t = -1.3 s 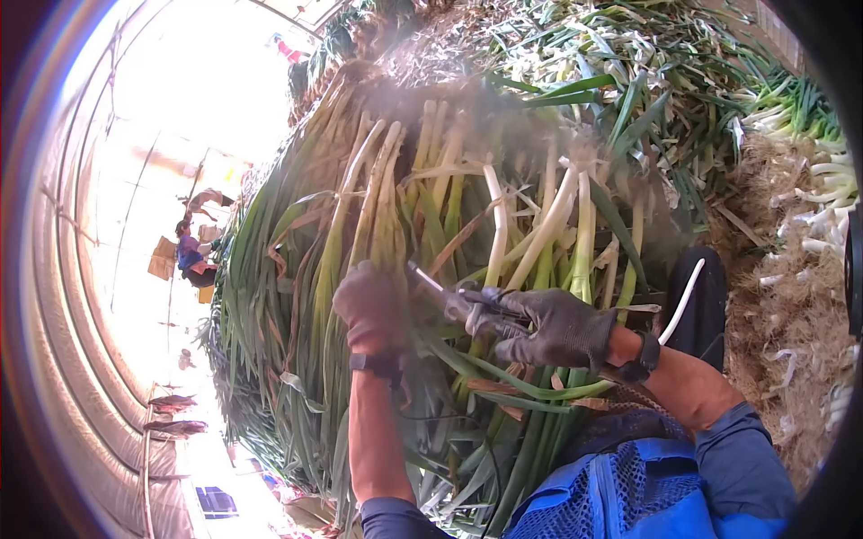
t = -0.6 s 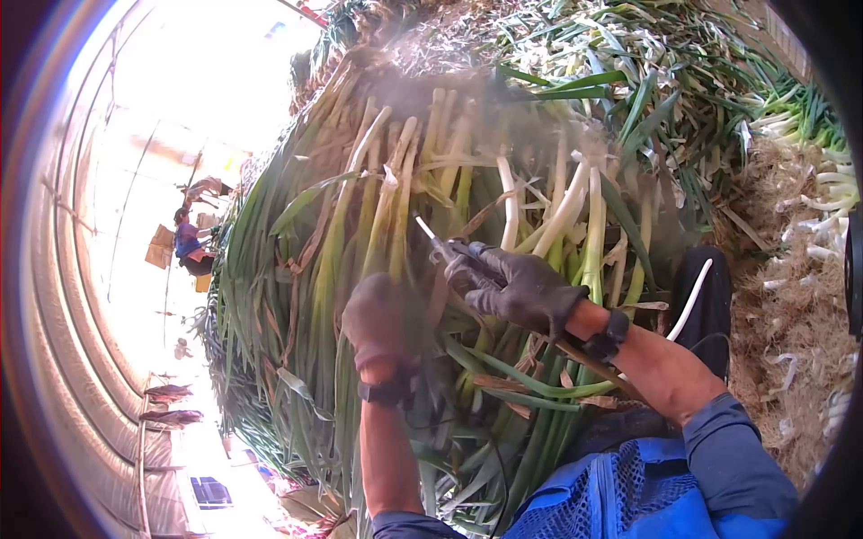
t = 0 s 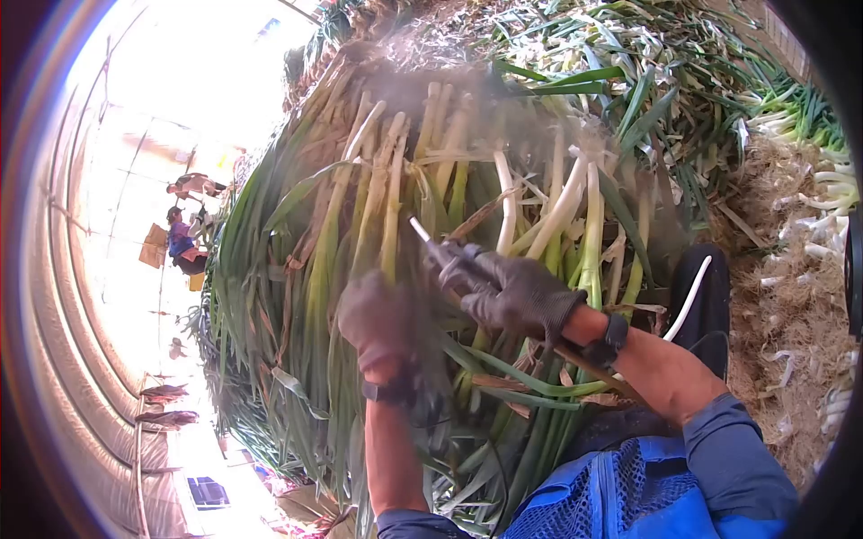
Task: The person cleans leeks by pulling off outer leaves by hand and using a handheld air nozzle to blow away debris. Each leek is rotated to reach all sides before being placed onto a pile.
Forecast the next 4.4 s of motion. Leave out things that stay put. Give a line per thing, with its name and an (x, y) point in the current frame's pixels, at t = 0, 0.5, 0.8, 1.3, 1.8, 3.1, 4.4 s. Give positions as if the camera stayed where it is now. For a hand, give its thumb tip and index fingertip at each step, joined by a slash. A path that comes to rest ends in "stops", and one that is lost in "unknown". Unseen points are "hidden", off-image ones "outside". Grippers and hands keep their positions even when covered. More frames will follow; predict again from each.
handheld air nozzle: (458, 263) (441, 205) (437, 206) (497, 226) (468, 199) (489, 213) (525, 275)
slender leek: (388, 261) (388, 259) (389, 260) (426, 265) (428, 272) (457, 281) (471, 294)
thick leek: (363, 249) (363, 249) (363, 249) (363, 249) (363, 249) (363, 249) (410, 267)
left hand: (405, 290)/(382, 280) (405, 290)/(376, 276) (403, 291)/(380, 280) (441, 307)/(427, 296) (440, 304)/(433, 299) (475, 323)/(457, 295) (281, 218)/(268, 209)
right hand: (471, 309)/(465, 255) (434, 228)/(435, 200) (434, 230)/(429, 211) (505, 262)/(496, 223) (468, 229)/(464, 206) (495, 248)/(503, 199) (534, 323)/(519, 271)

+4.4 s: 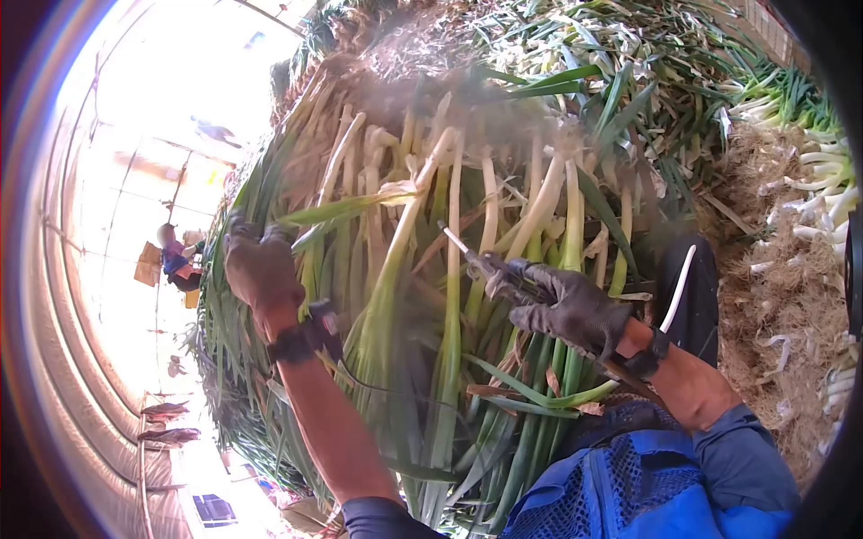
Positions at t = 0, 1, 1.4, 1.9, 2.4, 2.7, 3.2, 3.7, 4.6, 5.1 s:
handheld air nozzle: (502, 275) (496, 337) (496, 265) (491, 230) (488, 208) (497, 199) (497, 195) (504, 199) (589, 263) (617, 252)
slender leek: (453, 296) (453, 296) (453, 296) (453, 296) (453, 296) (453, 296) hidden hidden (482, 258) (504, 248)
thick leek: (390, 272) (423, 289) (423, 290) (430, 289) (436, 289) (439, 287) (449, 290) (451, 285) (474, 257) (500, 243)
left hand: (268, 231)/(256, 223) (430, 316)/(405, 314) (427, 318)/(403, 317) (432, 313)/(414, 326) (433, 314)/(427, 320) (437, 314)/(431, 320) (442, 319)/(434, 324) (442, 313)/(432, 322) (495, 274)/(466, 256) (519, 269)/(503, 250)
right hand: (511, 321)/(496, 271) (517, 376)/(504, 315) (500, 306)/(494, 263) (496, 266)/(487, 233) (496, 241)/(490, 209) (500, 234)/(496, 204) (490, 221)/(487, 190) (499, 226)/(493, 197) (598, 308)/(590, 264) (624, 300)/(616, 255)

